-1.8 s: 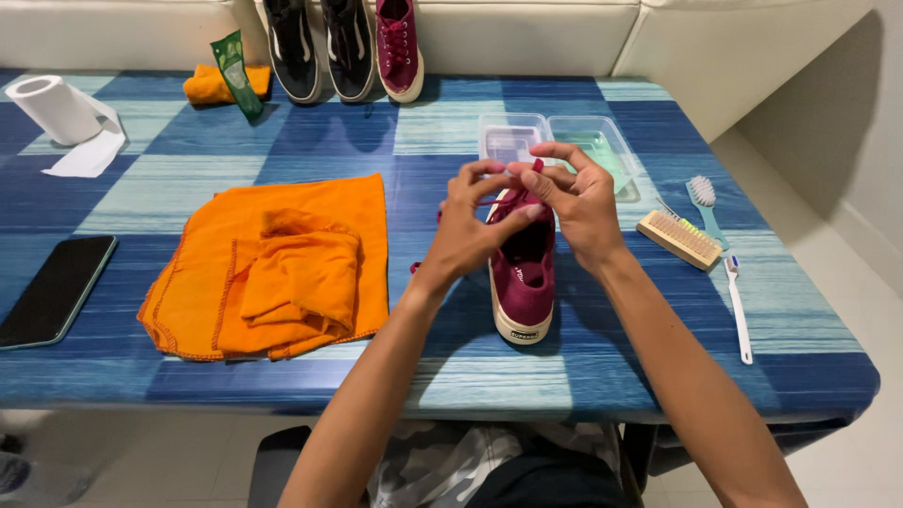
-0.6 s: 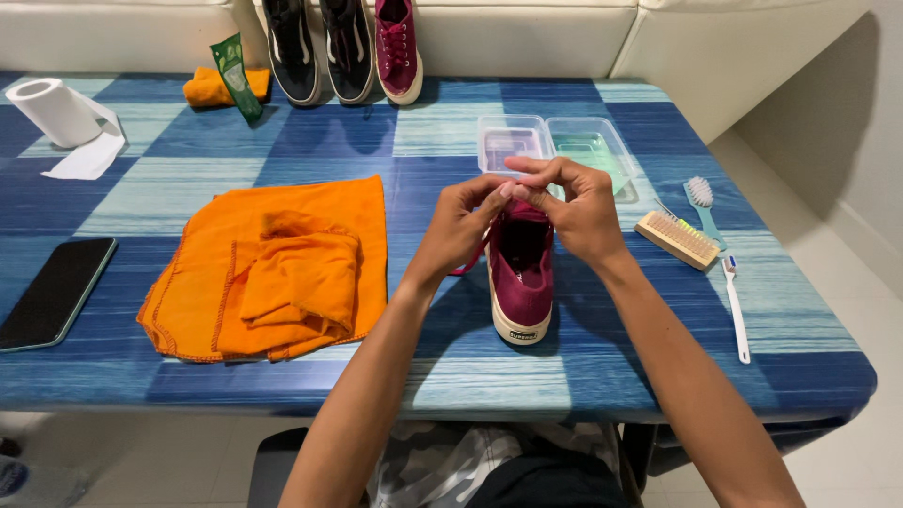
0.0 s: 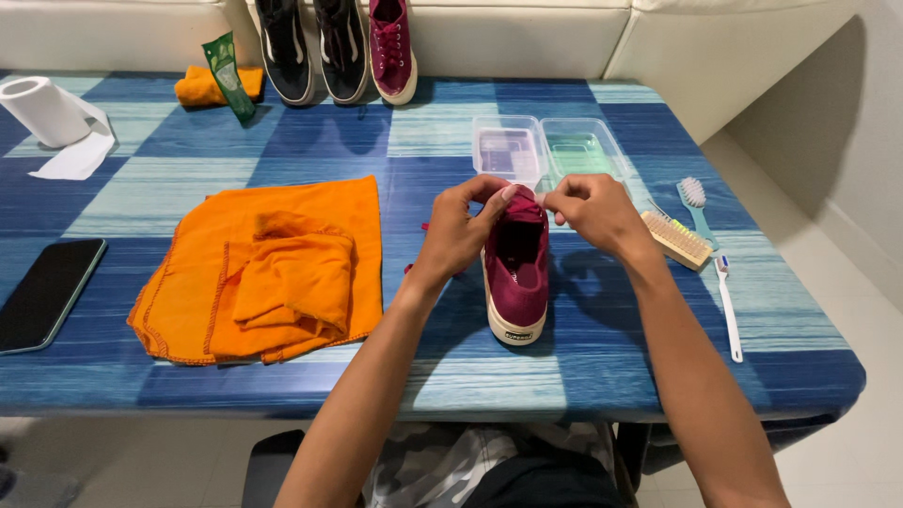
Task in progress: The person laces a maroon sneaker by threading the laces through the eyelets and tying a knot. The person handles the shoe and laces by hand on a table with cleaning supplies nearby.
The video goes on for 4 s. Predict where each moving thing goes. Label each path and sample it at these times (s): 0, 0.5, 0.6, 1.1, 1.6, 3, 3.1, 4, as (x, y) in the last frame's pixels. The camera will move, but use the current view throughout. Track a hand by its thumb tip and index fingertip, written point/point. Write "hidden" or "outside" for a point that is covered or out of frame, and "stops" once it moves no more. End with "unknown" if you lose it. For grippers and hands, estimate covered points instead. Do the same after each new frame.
left hand: (517, 191)/(522, 190) (527, 208)/(522, 213) (526, 206)/(521, 212) (529, 207)/(522, 214) (526, 208)/(520, 214) (504, 184)/(502, 191) (501, 187)/(502, 195) (471, 194)/(471, 201)
right hand: (542, 198)/(551, 212) (542, 215)/(546, 228) (543, 216)/(548, 228) (546, 217)/(550, 227) (542, 213)/(549, 227) (577, 220)/(579, 238) (578, 224)/(580, 238) (562, 228)/(569, 236)

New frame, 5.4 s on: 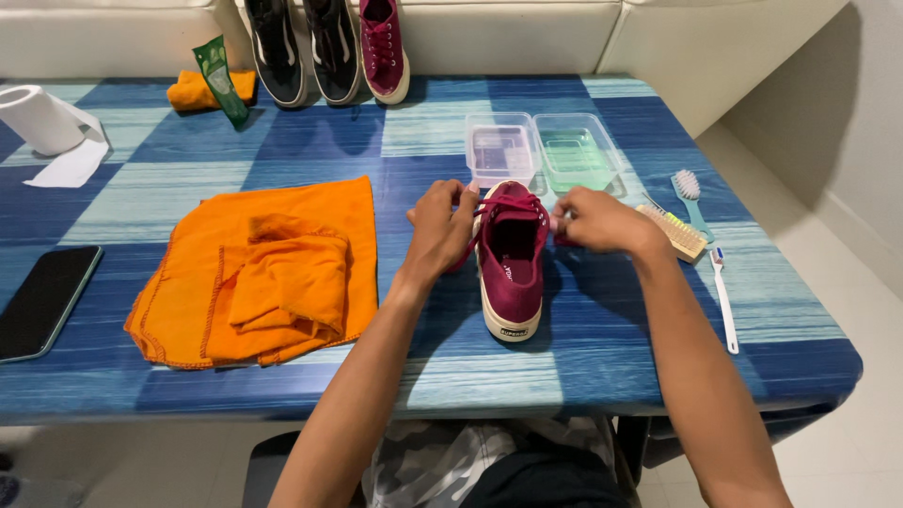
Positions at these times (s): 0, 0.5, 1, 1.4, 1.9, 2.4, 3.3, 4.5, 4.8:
left hand: (474, 187)/(471, 213) (474, 187)/(474, 211) (477, 194)/(480, 219) (484, 206)/(486, 229) (480, 202)/(480, 218) (475, 202)/(476, 215) (464, 170)/(448, 168) (495, 215)/(491, 227) (487, 213)/(490, 229)
right hand: (547, 220)/(556, 233) (545, 204)/(545, 226) (555, 237)/(567, 250) (543, 204)/(547, 228) (555, 215)/(573, 231) (557, 219)/(577, 235) (588, 202)/(584, 204) (533, 190)/(529, 174) (513, 193)/(508, 181)

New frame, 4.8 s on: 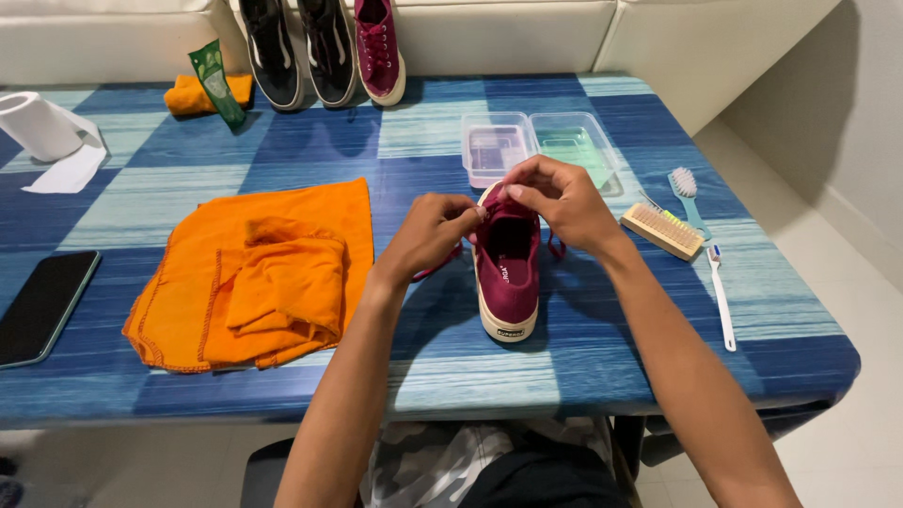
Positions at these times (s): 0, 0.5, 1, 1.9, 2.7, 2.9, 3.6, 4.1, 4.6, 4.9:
left hand: (482, 213)/(486, 229) (473, 213)/(485, 229) (473, 215)/(484, 229) (455, 215)/(441, 229) (474, 213)/(476, 215) (465, 216)/(458, 234) (474, 214)/(480, 221) (475, 217)/(468, 234) (472, 221)/(472, 228) (475, 217)/(482, 226)
right hand: (507, 193)/(502, 181) (504, 212)/(495, 207) (496, 221)/(486, 201) (504, 214)/(503, 176) (517, 197)/(512, 176) (515, 203)/(511, 177) (543, 197)/(526, 178) (534, 197)/(525, 172) (536, 211)/(529, 182) (521, 207)/(513, 197)

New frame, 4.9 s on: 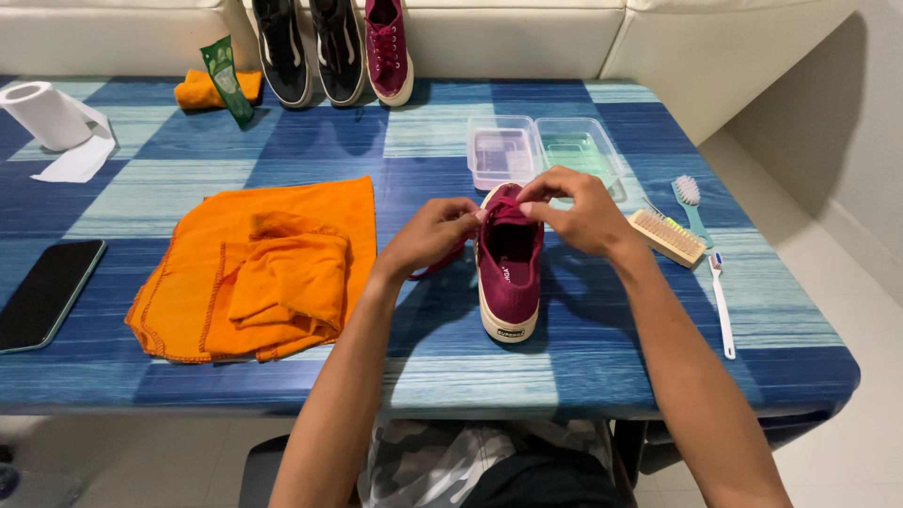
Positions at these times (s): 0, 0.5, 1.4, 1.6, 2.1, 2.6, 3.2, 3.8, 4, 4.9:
maroon shoelace: (501, 210) (491, 214) (495, 216) (476, 223) (487, 199) (494, 192) (505, 185) (527, 175) (519, 179) (501, 205)
left hand: (481, 219)/(488, 228) (481, 226)/(483, 221) (483, 246)/(470, 241) (470, 218)/(476, 221) (492, 216)/(498, 202) (494, 188)/(497, 161) (505, 204)/(516, 183) (507, 201)/(512, 191) (498, 190)/(505, 191) (491, 189)/(491, 185)
right hand: (528, 210)/(520, 200) (505, 221)/(503, 209) (514, 210)/(505, 206) (508, 208)/(487, 186) (496, 211)/(501, 219) (495, 209)/(493, 201) (505, 183)/(506, 173) (579, 130)/(570, 132) (575, 159)/(569, 142) (515, 185)/(523, 207)

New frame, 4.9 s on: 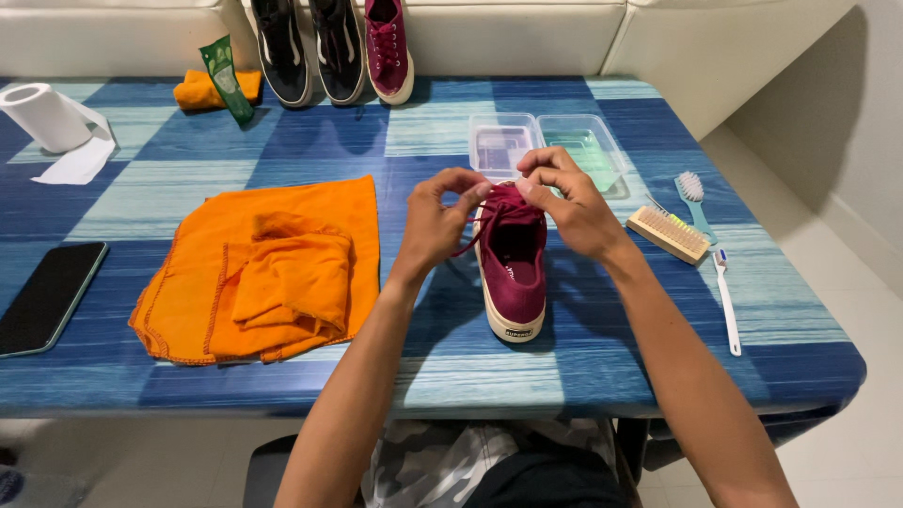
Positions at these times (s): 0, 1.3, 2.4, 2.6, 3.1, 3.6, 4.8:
maroon shoelace: (505, 205) (504, 192) (500, 212) (506, 210) (510, 207) (524, 214) (531, 209)
left hand: (495, 189)/(495, 184) (469, 164)/(462, 171) (418, 181)/(409, 162) (459, 186)/(447, 158) (521, 212)/(523, 197) (519, 224)/(521, 214) (530, 226)/(537, 219)
right hand: (519, 185)/(528, 206) (534, 190)/(539, 190) (545, 189)/(541, 188) (554, 208)/(545, 200) (530, 202)/(535, 179) (552, 224)/(540, 199) (555, 211)/(540, 192)

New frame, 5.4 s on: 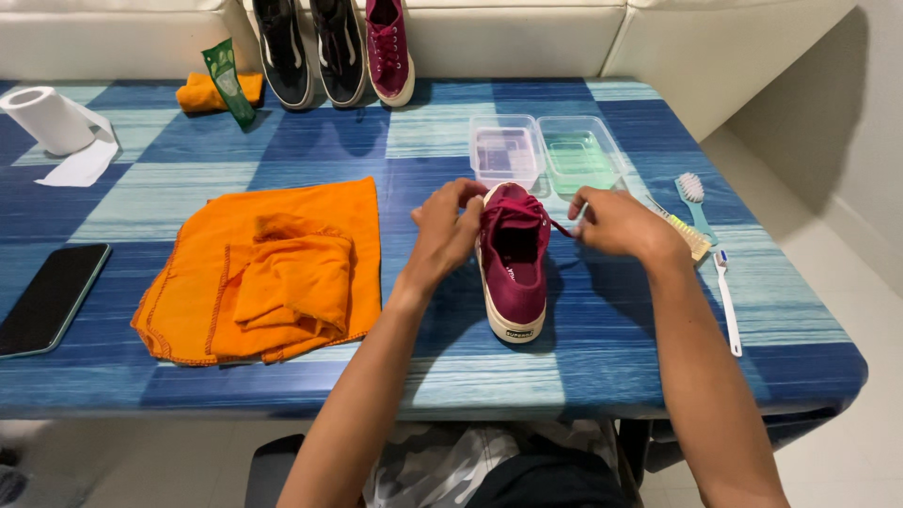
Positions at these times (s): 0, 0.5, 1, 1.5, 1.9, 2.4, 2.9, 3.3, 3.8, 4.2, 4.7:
left hand: (479, 198)/(487, 187) (472, 213)/(481, 215) (468, 206)/(485, 211) (509, 217)/(505, 212) (507, 239)/(497, 213) (505, 242)/(498, 214) (504, 242)/(498, 215) (507, 234)/(491, 213) (488, 211)/(481, 231) (475, 208)/(476, 233) (464, 187)/(458, 210)
right hand: (577, 234)/(578, 224) (555, 222)/(544, 205) (559, 226)/(547, 214) (554, 232)/(548, 215) (550, 216)/(540, 207) (561, 245)/(566, 219) (550, 217)/(535, 205) (556, 247)/(558, 220) (551, 221)/(537, 200) (552, 227)/(542, 207) (593, 215)/(601, 203)

